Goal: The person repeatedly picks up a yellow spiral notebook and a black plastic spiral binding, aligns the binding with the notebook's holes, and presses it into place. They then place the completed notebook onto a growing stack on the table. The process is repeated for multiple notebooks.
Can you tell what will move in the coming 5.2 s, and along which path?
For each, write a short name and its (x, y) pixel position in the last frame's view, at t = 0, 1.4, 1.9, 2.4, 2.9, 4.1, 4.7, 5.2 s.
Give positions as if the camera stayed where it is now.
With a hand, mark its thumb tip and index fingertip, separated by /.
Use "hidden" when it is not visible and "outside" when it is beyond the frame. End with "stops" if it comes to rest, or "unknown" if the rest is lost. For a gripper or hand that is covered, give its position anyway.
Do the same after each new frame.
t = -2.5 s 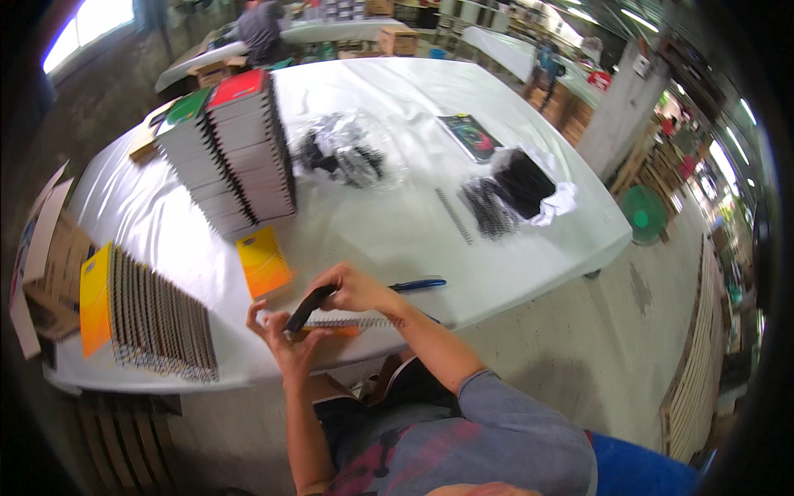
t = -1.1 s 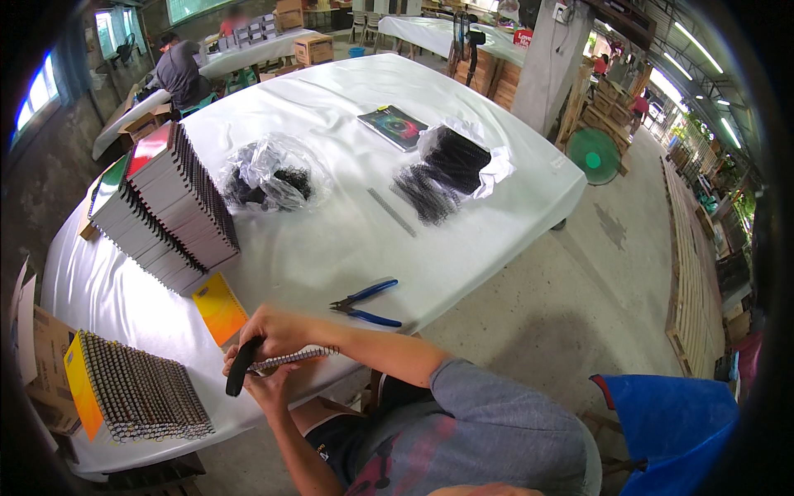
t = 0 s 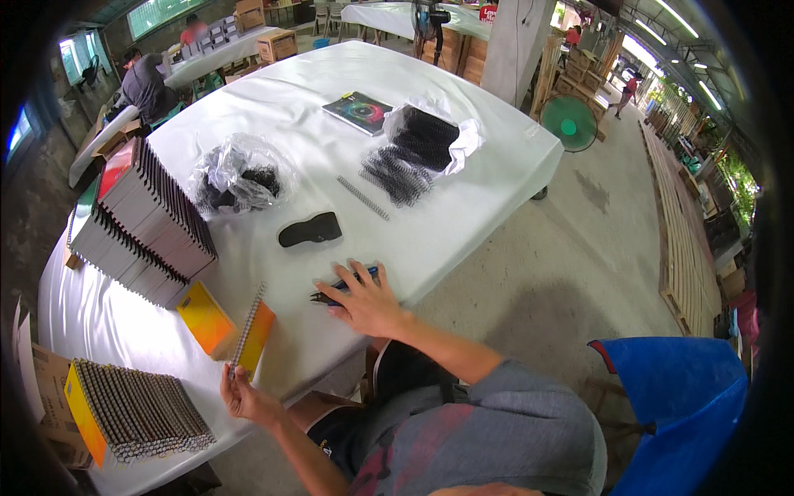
yellow-orange notebook: (254, 337) (255, 332) (265, 350) (244, 380) (63, 402) (81, 415) stops
yellow-orange notebook: (205, 317) (205, 317) (205, 317) (205, 317) (205, 317) (205, 317) (207, 307) (267, 333)
blue-handled pliers: (340, 290) (274, 383) (323, 329) (354, 302) stops
black spiral binding coil: (247, 327) (253, 328) (249, 338) (217, 366) (57, 394) hidden hidden hidden
left hand: (235, 372)/(223, 366) (264, 360)/(253, 363) (233, 378)/(211, 381) (216, 423)/(188, 423) (110, 464)/(91, 466) (213, 392)/(170, 389) (228, 334)/(196, 324) (277, 331)/(242, 317)
right hand: (332, 315)/(322, 281) (290, 384)/(268, 370) (339, 336)/(316, 316) (274, 343)/(255, 310) (44, 321)/(43, 318) (207, 319)/(222, 281) (216, 319)/(222, 284) (282, 334)/(264, 308)

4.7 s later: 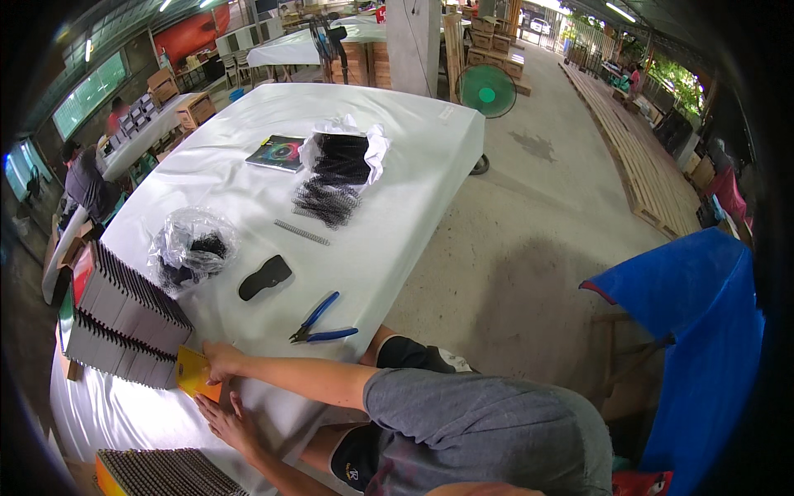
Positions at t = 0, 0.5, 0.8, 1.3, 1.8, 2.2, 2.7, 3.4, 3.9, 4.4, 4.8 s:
yellow-orange notebook: (198, 374) (253, 380) (267, 371) (265, 376) (269, 370) (267, 373) (261, 376) (260, 377) (268, 389) stops
flat black rubber pad: (264, 278) (264, 278) (264, 278) (264, 278) (264, 278) (264, 278) (264, 278) (264, 278) (255, 280) (293, 354) (278, 356)
black spiral binding coil: (301, 232) (301, 232) (301, 232) (309, 224) (296, 201) (293, 318) (295, 322) (302, 330) (324, 345) (332, 350) (329, 350)
left hand: (226, 394)/(196, 393) (263, 376)/(228, 372) (275, 366)/(240, 367) (277, 361)/(251, 374) (288, 355)/(260, 370) (293, 350)/(266, 363) (293, 346)/(264, 359) (294, 348)/(263, 357) (298, 371)/(272, 377) (294, 376)/(273, 384) (292, 374)/(272, 384)
right hand: (211, 384)/(206, 351) (270, 378)/(246, 359) (274, 293)/(254, 258) (297, 224)/(294, 211) (294, 211)/(283, 206) (293, 323)/(283, 322) (296, 331)/(284, 330) (296, 339)/(285, 344) (275, 281)/(256, 277) (306, 347)/(284, 357) (291, 350)/(281, 354)

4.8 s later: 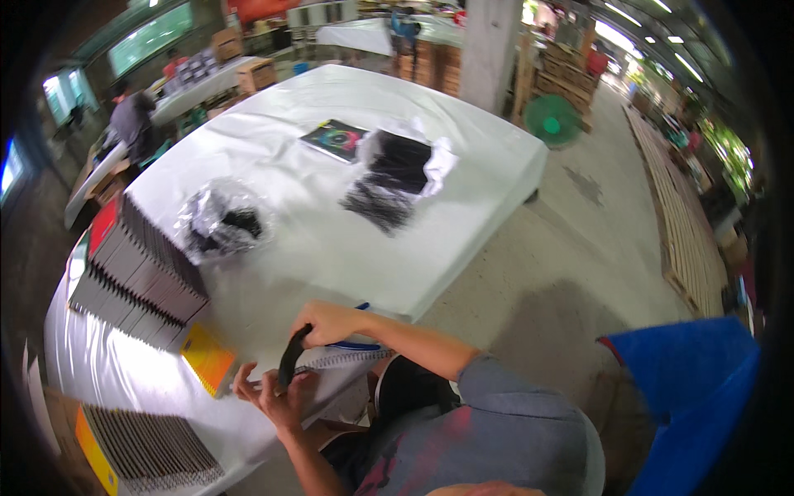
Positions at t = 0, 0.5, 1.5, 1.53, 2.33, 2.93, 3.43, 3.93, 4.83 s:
yellow-orange notebook: (280, 382) (271, 381) (273, 382) (273, 382) (276, 379) (283, 381) (294, 365) stops
flat black rubber pad: (293, 353) (284, 361) (278, 363) (278, 363) (291, 355) (284, 364) (288, 361) (286, 354) (285, 355)
black spiral binding coil: (346, 360) (331, 356) (333, 357) (332, 357) (342, 350) (335, 346) (336, 341) (327, 339) (312, 348)
left hand: (302, 372)/(278, 376) (295, 373)/(271, 374) (286, 372)/(263, 371) (286, 372)/(263, 371) (285, 371)/(265, 371) (292, 374)/(272, 374) (300, 364)/(275, 364) (294, 359)/(258, 368) (292, 360)/(254, 367)
right hand: (307, 349)/(295, 351) (294, 355)/(284, 357) (288, 358)/(277, 362) (288, 359)/(278, 362) (295, 348)/(281, 350) (297, 348)/(281, 355) (300, 341)/(281, 348) (299, 336)/(280, 346) (287, 343)/(269, 352)

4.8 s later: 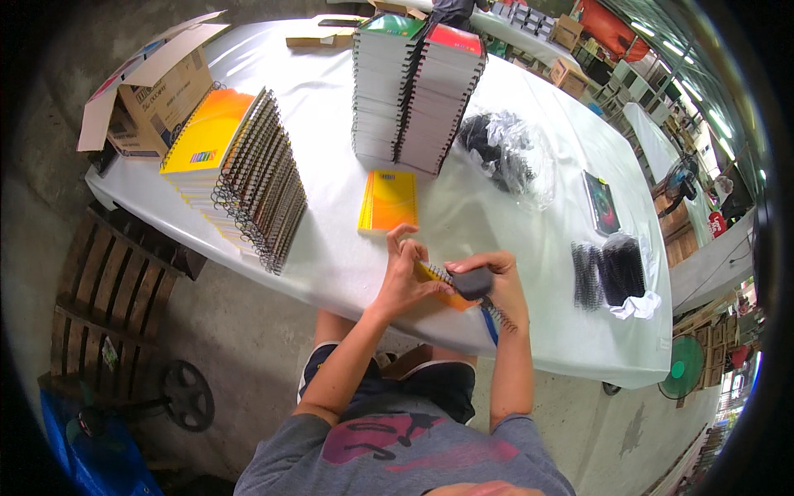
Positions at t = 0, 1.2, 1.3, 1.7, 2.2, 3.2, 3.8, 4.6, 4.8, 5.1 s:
yellow-orange notebook: (444, 285) (448, 287) (446, 287) (446, 283) (447, 265) (445, 254) (435, 256) (377, 108) (336, 26) (206, 140)
flat black rubber pad: (471, 281) (438, 253) (442, 263) (490, 240) (513, 259) stops
blue-handled pliers: (490, 320) (490, 320) (490, 320) (490, 320) (493, 309) (451, 305) (485, 307) hidden hidden hidden
black spiral binding coil: (480, 299) (459, 285) (455, 285) (456, 275) (453, 251) (456, 250) (446, 235) (364, 104) (320, 36) (212, 153)
left hand: (447, 283)/(424, 253) (450, 290)/(413, 244) (450, 290)/(413, 245) (442, 271)/(413, 245) (429, 263)/(421, 240) (424, 270)/(399, 233) (400, 245)/(332, 216) (208, 212)/(150, 187) (186, 170)/(154, 151) (200, 171)/(172, 144)
right hand: (467, 273)/(453, 262) (450, 263)/(434, 253) (450, 264)/(434, 251) (504, 256)/(496, 239) (488, 324)/(504, 300) (444, 317)/(447, 289) (477, 319)/(486, 293) (413, 46)/(414, 17) outside (179, 123)/(142, 115)

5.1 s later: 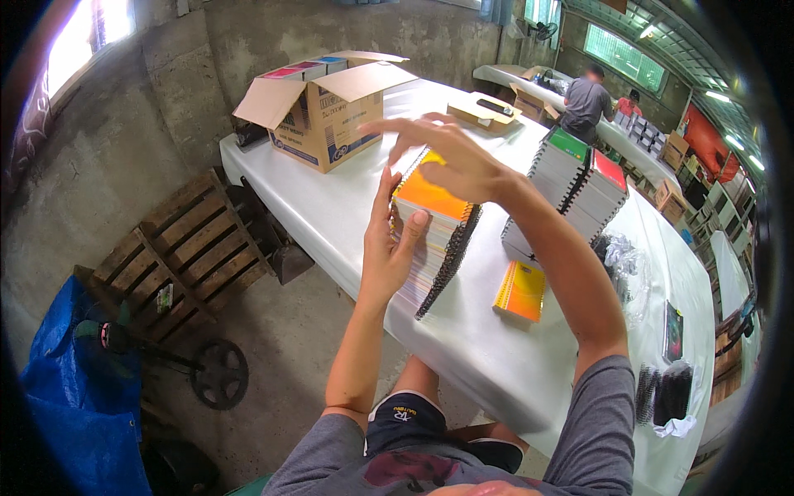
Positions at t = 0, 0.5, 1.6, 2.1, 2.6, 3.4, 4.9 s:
yellow-orange notebook: (521, 290) (521, 290) (516, 363) (520, 358) (517, 353) (515, 366) (514, 378)
black spiral binding coil: (466, 208) (479, 196) hidden hidden hidden hidden hidden
black spiral binding coil: hidden hidden hidden hidden (642, 379) (572, 387) (559, 411)
left hand: (421, 210)/(389, 171) (415, 206)/(378, 165) (544, 383)/(566, 362) (548, 386)/(546, 362) (548, 377)/(540, 360) (548, 384)/(540, 364) (536, 395)/(527, 368)
right hand: (423, 163)/(388, 135) (545, 207)/(556, 192) (542, 386)/(547, 371) (635, 388)/(646, 382) (650, 374)/(656, 356) (559, 387)/(562, 372) (582, 384)/(586, 368)

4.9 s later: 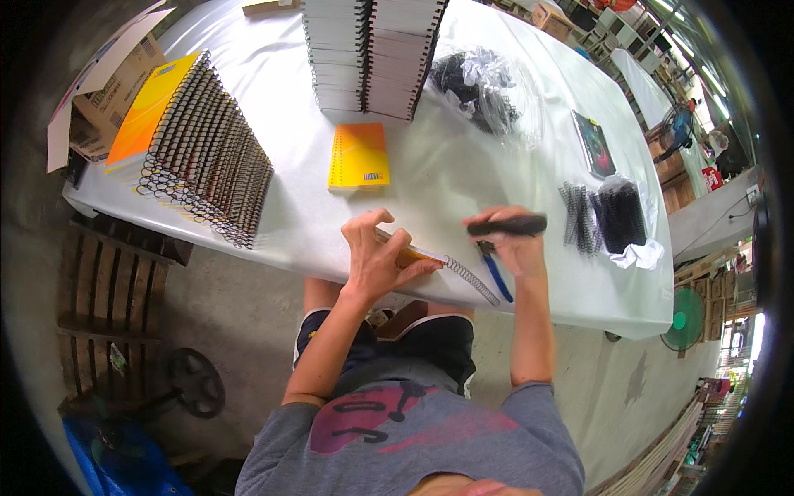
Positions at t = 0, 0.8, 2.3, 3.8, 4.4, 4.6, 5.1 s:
yellow-orange notebook: (407, 253) (405, 251) (409, 256) (419, 257) (419, 247) (420, 214) (414, 228)
flat black rubber pad: (507, 226) (474, 254) (430, 233) (404, 221) (469, 203) stops
blue-handled pliers: (494, 268) (494, 268) (494, 268) (494, 268) (494, 268) (493, 262) (432, 270)
black spiral binding coil: (471, 279) (473, 282) (459, 265) (435, 255) (429, 229) (421, 208) (425, 223)
left hand: (434, 269)/(404, 242) (432, 266)/(401, 243) (419, 258)/(393, 238) (427, 260)/(379, 211) (396, 229)/(389, 221) (400, 228)/(392, 214) (401, 240)/(391, 225)
right hand: (487, 239)/(482, 219) (455, 249)/(449, 244) (438, 238)/(426, 232) (411, 222)/(399, 213) (497, 255)/(522, 222) (483, 272)/(496, 246) (424, 285)/(428, 250)

